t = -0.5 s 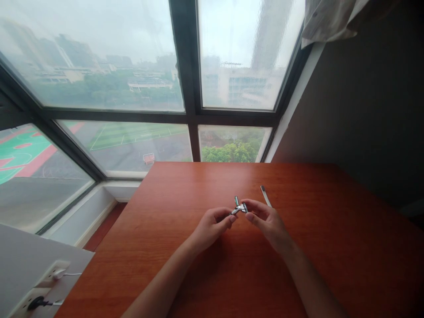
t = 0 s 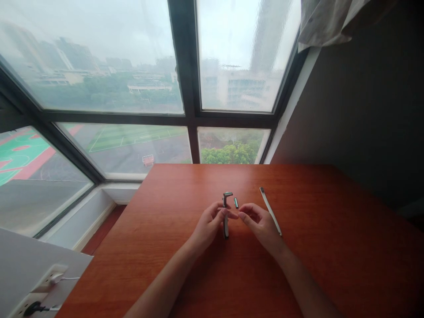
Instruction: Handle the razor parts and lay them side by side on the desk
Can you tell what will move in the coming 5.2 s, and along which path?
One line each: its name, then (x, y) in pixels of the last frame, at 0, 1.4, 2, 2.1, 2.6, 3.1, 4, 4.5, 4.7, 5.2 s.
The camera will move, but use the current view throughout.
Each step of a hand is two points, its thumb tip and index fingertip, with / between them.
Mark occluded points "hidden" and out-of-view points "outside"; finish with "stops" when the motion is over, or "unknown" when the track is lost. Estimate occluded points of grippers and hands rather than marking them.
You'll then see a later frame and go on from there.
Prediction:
razor with gray handle and black head: (225, 215) (261, 202) (260, 203) (261, 203) (262, 207) stops
small green razor cartridge: (236, 202) (236, 202) (236, 202) (236, 202) (236, 202) (236, 203) (240, 211) (262, 205) (281, 211) (281, 222)
left hand: (228, 209)/(232, 209) (236, 216)/(236, 213) (235, 215)/(237, 214) stops
right hand: (240, 213)/(240, 213) (263, 207)/(264, 212) (262, 207)/(264, 210) (262, 206)/(264, 209) (243, 210)/(240, 198) (238, 209)/(237, 208) (242, 217)/(240, 216) (263, 211)/(257, 203) (282, 215)/(276, 207) (285, 226)/(274, 213)

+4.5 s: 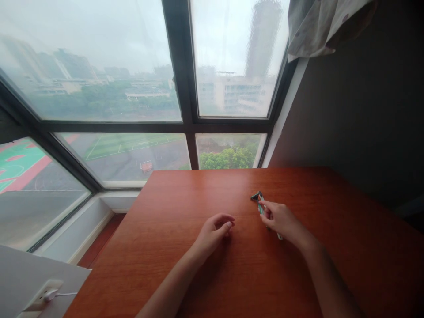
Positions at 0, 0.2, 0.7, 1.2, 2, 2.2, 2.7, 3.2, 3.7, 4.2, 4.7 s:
small green razor cartridge: (261, 209) (280, 215) (280, 226) stops
left hand: (234, 224)/(236, 221) (234, 224)/(236, 222) (235, 224)/(235, 222) (230, 225)/(234, 225) (227, 227)/(234, 224) stops
right hand: (263, 215)/(257, 207) (282, 219)/(275, 211) (285, 230)/(274, 217) (229, 217)/(225, 218) (230, 221)/(225, 220) stops

